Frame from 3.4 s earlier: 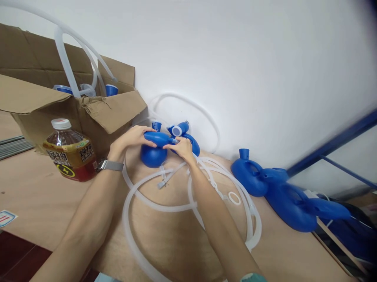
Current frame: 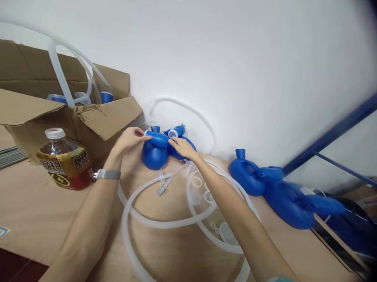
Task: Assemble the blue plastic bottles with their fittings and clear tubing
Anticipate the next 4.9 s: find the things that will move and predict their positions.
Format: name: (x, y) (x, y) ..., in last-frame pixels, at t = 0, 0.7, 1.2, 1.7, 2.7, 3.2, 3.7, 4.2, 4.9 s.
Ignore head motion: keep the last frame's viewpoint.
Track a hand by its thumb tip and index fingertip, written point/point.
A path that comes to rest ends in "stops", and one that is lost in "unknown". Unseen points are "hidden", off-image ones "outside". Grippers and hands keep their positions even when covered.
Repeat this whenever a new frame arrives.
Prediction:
blue funnel attachment: (158, 139) (160, 144) (158, 144) (163, 147) (157, 146) (157, 146) (154, 143) (152, 129) (168, 132)
long clear tube: (160, 225) (160, 225) (160, 225) (160, 225) (160, 225) (160, 225) (160, 225) (151, 221) outside
white plastic ring: (145, 134) (144, 138) (171, 172) (204, 213) stops
left hand: (153, 138)/(146, 136) (154, 144)/(142, 141) (200, 175)/(193, 178) (171, 140)/(162, 142) (153, 151)/(153, 143) (155, 151)/(152, 143) (151, 141)/(147, 140) (145, 119)/(139, 124) (179, 131)/(167, 119)
right hand: (169, 139)/(169, 144) (171, 144)/(170, 146) (170, 144)/(170, 147) (171, 145)/(175, 151) (207, 217)/(204, 205) (175, 171)/(173, 156) (156, 151)/(162, 134) (158, 136)/(162, 128) (271, 156)/(265, 138)

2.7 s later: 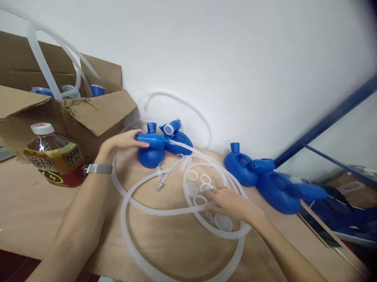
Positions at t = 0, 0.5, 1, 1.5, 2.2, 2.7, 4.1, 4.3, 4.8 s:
blue funnel attachment: (152, 141) (152, 141) (147, 138) (142, 122) (169, 127) (141, 167) (177, 182) (152, 140) (160, 136)
long clear tube: (159, 212) (159, 212) (159, 212) (151, 214) outside (179, 273) (159, 243) stops
left hand: (149, 146)/(148, 138) (150, 146)/(147, 139) (146, 136)/(141, 135) (139, 113)/(132, 119) (174, 125)/(161, 112) (144, 141)/(134, 141) (168, 176)/(167, 168) (144, 135)/(135, 134) (157, 127)/(154, 140)
right hand: (202, 207)/(200, 197) (171, 165)/(169, 150) (152, 146)/(157, 129) (152, 131)/(157, 123) (262, 146)/(257, 130) (248, 191)/(247, 184) (175, 196)/(169, 176) (162, 161)/(173, 137) (151, 156)/(157, 145)

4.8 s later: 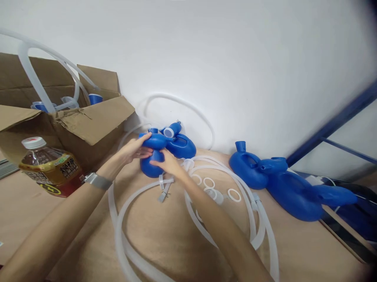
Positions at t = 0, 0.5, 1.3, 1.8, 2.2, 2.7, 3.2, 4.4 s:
blue funnel attachment: (154, 141) (155, 149) stops
blue plastic bottle: (152, 164) (152, 164) (152, 164) (152, 164) (151, 164) (152, 165) (153, 166) (159, 167)
long clear tube: (150, 269) (150, 269) (150, 269) (150, 268) (150, 268) (149, 267) hidden outside
left hand: (153, 132)/(151, 145) (149, 135)/(153, 130) (152, 127)/(149, 132) unknown
right hand: (149, 161)/(156, 149) (150, 165)/(158, 144) (150, 165)/(154, 151) (151, 166)/(155, 150) (151, 167)/(155, 150) (151, 167)/(155, 150) (153, 164)/(161, 146) (256, 223)/(249, 203)

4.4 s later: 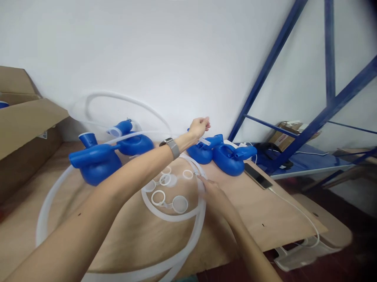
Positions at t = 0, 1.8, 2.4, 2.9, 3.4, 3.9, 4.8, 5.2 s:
long clear tube: (118, 277) (51, 267) (68, 224) outside outside (94, 249) stops
right hand: (201, 189)/(197, 176) (224, 176)/(218, 172) (201, 185)/(201, 172) (204, 182)/(202, 173) (198, 183)/(200, 170) (206, 177)/(205, 172) stops

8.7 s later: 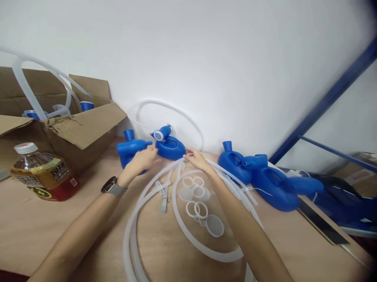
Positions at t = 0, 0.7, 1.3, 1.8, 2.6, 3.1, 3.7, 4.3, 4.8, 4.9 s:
blue plastic bottle: (171, 148) (164, 155) (164, 156) (164, 156) (160, 154) stops
blue funnel attachment: (163, 132) (155, 136) stops
clear sleeve with white rim: (158, 136) (150, 140) (152, 140) (150, 144) (149, 141) (149, 140) (151, 139) (154, 142) (163, 161) (172, 196)
left hand: (161, 160)/(159, 154) (158, 149)/(158, 148) (160, 147)/(157, 149) (160, 148)/(156, 148) (155, 154)/(153, 154) (157, 143)/(151, 135) (157, 144)/(150, 144) (159, 150)/(157, 145) (164, 167)/(161, 164) (171, 207)/(167, 200)
right hand: (183, 155)/(183, 148) (160, 150)/(164, 140) (159, 150)/(163, 138) (159, 150)/(163, 140) (153, 148)/(151, 133) (153, 147)/(151, 133) (154, 145)/(152, 133) (160, 144)/(154, 132) (155, 146)/(153, 133) (155, 147)/(153, 132)

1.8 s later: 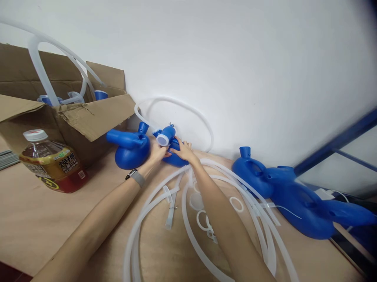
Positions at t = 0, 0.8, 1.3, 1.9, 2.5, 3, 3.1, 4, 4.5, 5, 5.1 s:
clear sleeve with white rim: (163, 140) (161, 137) (162, 137) (164, 135) (167, 139) (176, 162) (184, 203) (207, 241) stops
left hand: (171, 146)/(168, 145) (166, 152)/(164, 152) (170, 140)/(164, 131) (169, 142)/(163, 141) (171, 148)/(170, 142) (177, 169)/(174, 165) (184, 218)/(180, 208) (163, 132)/(166, 133) (163, 138)/(168, 134) stops
right hand: (170, 148)/(175, 137) (164, 146)/(164, 129) (164, 144)/(164, 129) (166, 142)/(165, 129) (172, 141)/(167, 129) (167, 143)/(166, 129) (167, 144)/(166, 128) (168, 147)/(167, 130) stops

